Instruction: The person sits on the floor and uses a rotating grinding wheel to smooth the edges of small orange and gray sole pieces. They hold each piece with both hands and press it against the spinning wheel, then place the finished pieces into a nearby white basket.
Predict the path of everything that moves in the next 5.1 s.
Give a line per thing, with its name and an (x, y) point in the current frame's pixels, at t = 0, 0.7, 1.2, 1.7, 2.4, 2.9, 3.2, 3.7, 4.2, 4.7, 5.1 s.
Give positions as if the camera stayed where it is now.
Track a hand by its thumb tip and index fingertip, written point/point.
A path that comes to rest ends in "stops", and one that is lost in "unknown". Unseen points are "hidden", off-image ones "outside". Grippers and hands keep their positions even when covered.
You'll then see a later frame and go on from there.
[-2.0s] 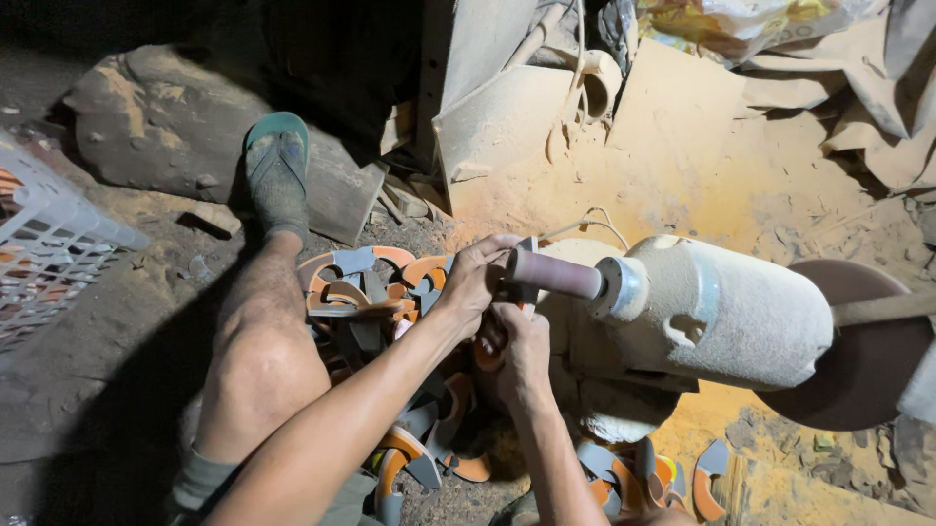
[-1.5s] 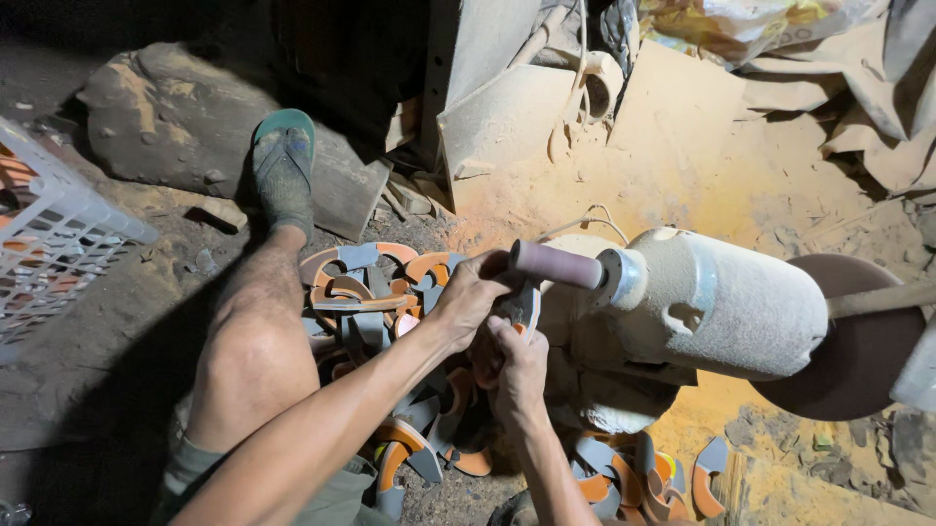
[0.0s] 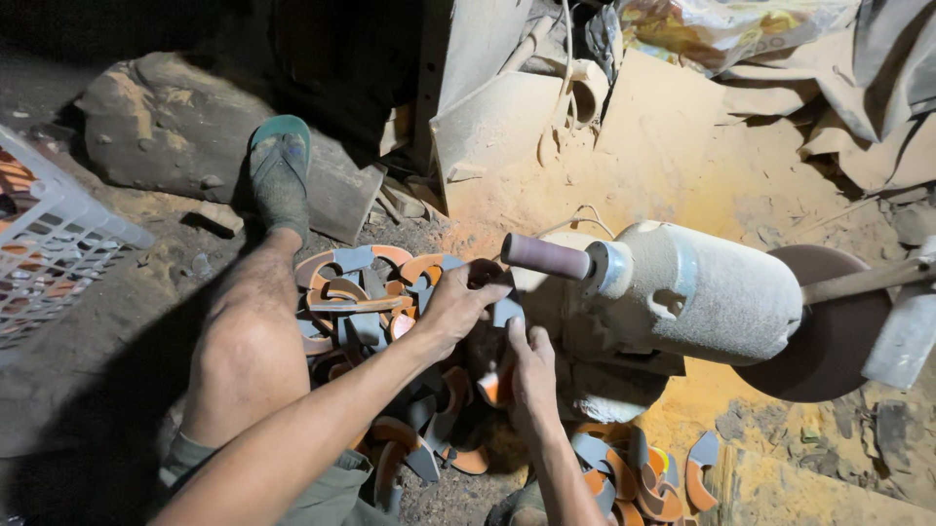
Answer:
curved orange and gray sole piece: (503, 336) (509, 303) (507, 307) (503, 333) (507, 339) (514, 298) (511, 308) (515, 340) (508, 315) (509, 304) (505, 335)
left hand: (504, 289)/(506, 283) (513, 245)/(522, 242) (512, 246)/(524, 246) (503, 286)/(521, 275) (505, 279)/(529, 302) (509, 240)/(518, 240) (506, 253)/(518, 259) (514, 285)/(527, 285) (504, 257)/(515, 252) (510, 245)/(520, 237) (519, 284)/(530, 286)
right hand: (515, 318)/(511, 337) (520, 289)/(502, 301) (521, 291)/(503, 304) (518, 308)/(502, 319) (531, 308)/(510, 317) (529, 280)/(518, 284) (528, 287)/(516, 296) (531, 317)/(507, 329) (520, 287)/(499, 308) (509, 288)/(492, 298) (506, 313)/(490, 327)

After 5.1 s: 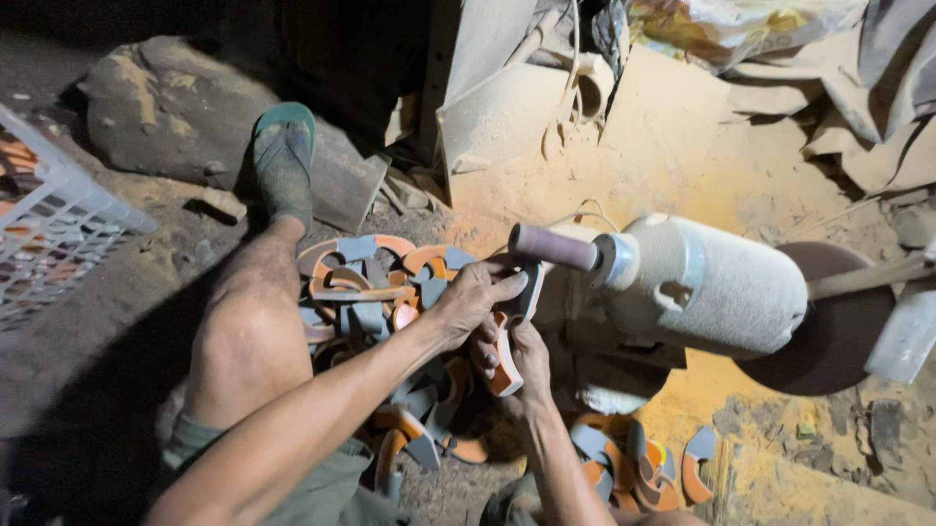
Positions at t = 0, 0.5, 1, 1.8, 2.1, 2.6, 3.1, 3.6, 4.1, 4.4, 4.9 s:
curved orange and gray sole piece: (510, 330) (500, 438) (565, 498) hidden hidden hidden hidden hidden hidden hidden hidden
curved orange and gray sole piece: hidden hidden (431, 357) (515, 300) (517, 301) (517, 297) (516, 298) (522, 257) (527, 233) (514, 280) (518, 298)
left hand: (526, 279)/(536, 282) (422, 333)/(432, 325) (418, 354)/(428, 348) (524, 276)/(535, 287) (522, 273)/(537, 266) (524, 266)/(538, 262) (514, 271)/(527, 263) (514, 220)/(522, 220) (518, 200)/(522, 199) (514, 234)/(522, 234) (516, 269)/(527, 262)
right hand: (512, 308)/(495, 322) (534, 444)/(527, 424) (549, 464)/(553, 416) (480, 335)/(483, 332) (487, 328)/(488, 327) (489, 332)/(490, 326) (487, 331)/(488, 325) (498, 302)/(500, 314) (508, 287)/(503, 294) (486, 310)/(485, 307) (482, 333)/(484, 333)

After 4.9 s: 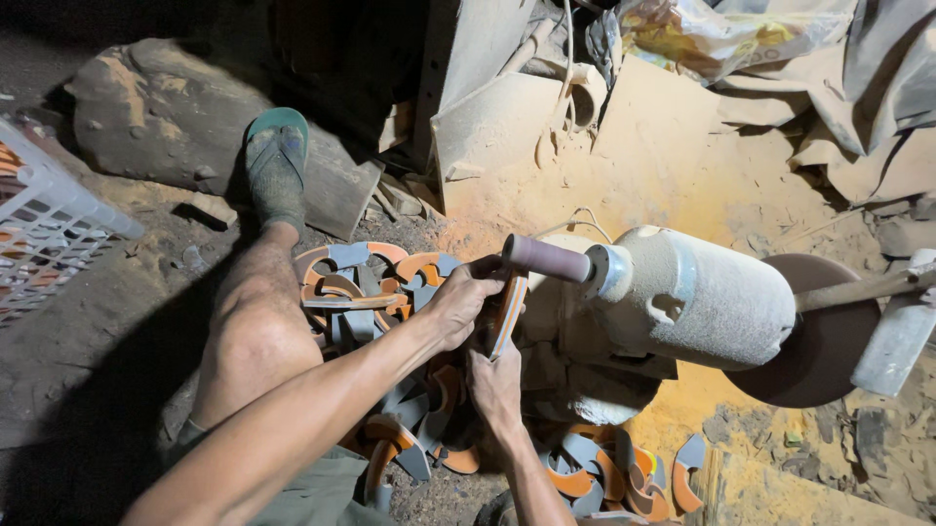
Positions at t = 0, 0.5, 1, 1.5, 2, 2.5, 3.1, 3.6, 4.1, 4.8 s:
curved orange and gray sole piece: (510, 310) (507, 311) (505, 292) (519, 240) (506, 294) (512, 312) (506, 306) (508, 294) (519, 239) (508, 310)
left hand: (508, 281)/(519, 274) (514, 286)/(524, 283) (503, 251)/(509, 251) (507, 211)/(508, 220) (502, 257)/(513, 256) (511, 286)/(517, 291) (502, 283)/(513, 270) (502, 263)/(509, 268) (506, 214)/(508, 225) (506, 282)/(511, 286)
right hand: (474, 344)/(476, 344) (449, 334)/(456, 316) (473, 325)/(470, 331) (495, 293)/(491, 305) (468, 328)/(466, 338) (437, 338)/(443, 323) (435, 327)/(437, 310) (452, 329)/(445, 321) (476, 291)/(466, 297) (449, 341)/(456, 322)

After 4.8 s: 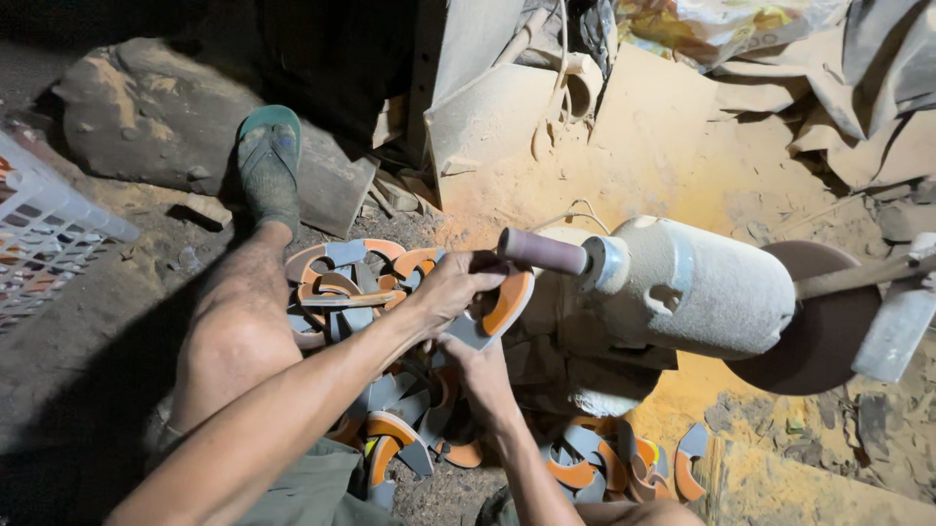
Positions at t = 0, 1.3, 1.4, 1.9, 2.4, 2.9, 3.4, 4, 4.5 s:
curved orange and gray sole piece: (506, 304) (526, 307) (526, 298) (528, 248) (522, 299) (521, 317) (516, 305) (520, 276) (516, 310)
left hand: (504, 275)/(509, 279) (509, 264)/(525, 255) (509, 250)/(523, 244) (519, 207)/(532, 207) (506, 249)/(524, 250) (510, 280)/(532, 278) (507, 230)/(521, 242) (516, 220)/(520, 217) (510, 267)/(529, 266)
right hand: (447, 336)/(454, 317) (543, 316)/(534, 337) (541, 306)/(531, 330) (535, 282)/(524, 282) (539, 308)/(526, 331) (534, 335)/(520, 356) (527, 303)/(510, 320) (526, 297)/(513, 299) (522, 332)/(506, 336)

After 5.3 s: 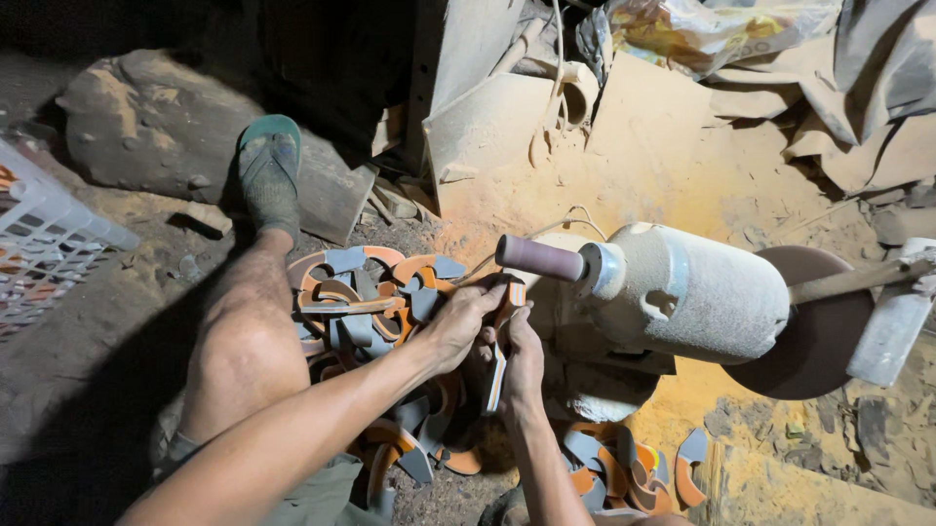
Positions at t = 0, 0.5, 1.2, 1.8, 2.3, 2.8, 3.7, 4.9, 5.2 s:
curved orange and gray sole piece: (503, 336) (498, 324) (502, 330) (517, 283) (527, 247) (527, 248) (521, 260) (516, 287) (513, 298)
left hand: (503, 285)/(516, 310) (499, 271)/(512, 275) (503, 283)/(514, 297) (497, 293)/(506, 296) (509, 258)/(520, 252) (510, 252)/(519, 246) (516, 255)/(524, 254) (506, 285)/(519, 272) (497, 291)/(513, 289)
right hand: (527, 309)/(496, 317) (514, 302)/(498, 311) (532, 301)/(497, 319) (487, 329)/(493, 337) (495, 298)/(490, 318) (497, 299)/(494, 318) (503, 301)/(526, 307) (503, 315)/(523, 323) (518, 319)/(523, 322)

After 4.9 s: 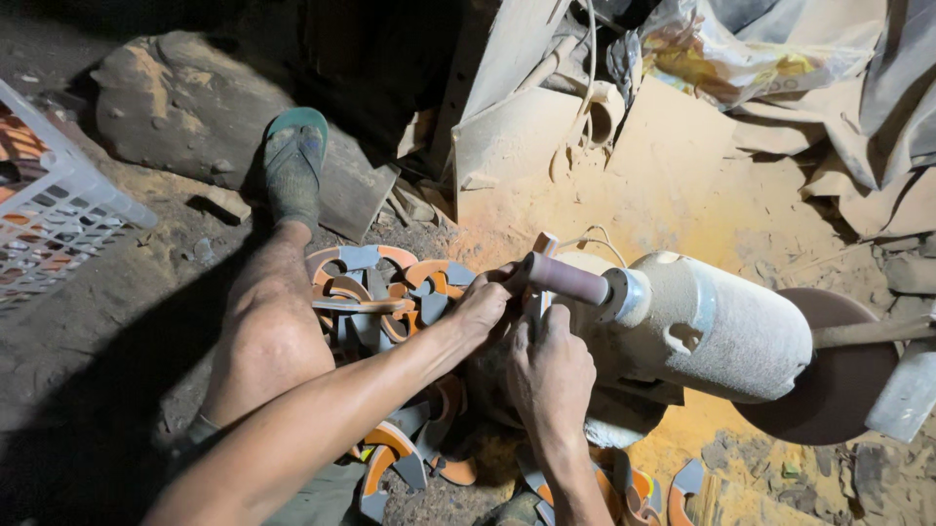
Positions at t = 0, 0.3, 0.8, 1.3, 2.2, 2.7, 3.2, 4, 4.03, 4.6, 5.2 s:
curved orange and gray sole piece: (535, 292) (532, 303) (540, 285) (532, 303) (544, 281) (528, 313) (519, 322) (536, 280) (536, 281) (519, 313) (534, 277)
left hand: (522, 289)/(536, 277) (515, 295)/(530, 294) (516, 283)/(535, 264) (515, 288)/(515, 297) (534, 265)/(538, 263) (513, 295)/(520, 295) (503, 279)/(513, 295) (544, 207)/(556, 222) (545, 207)/(556, 223) (536, 249)/(542, 271) (552, 204)/(559, 222)
right hand: (524, 320)/(543, 329) (539, 325)/(541, 329) (534, 317)/(543, 324) (545, 332)/(538, 330) (541, 314)/(536, 316) (549, 351)/(543, 340) (534, 358)/(535, 361) (545, 305)/(535, 318) (544, 307)/(534, 319) (527, 333)/(503, 326) (538, 309)/(526, 313)

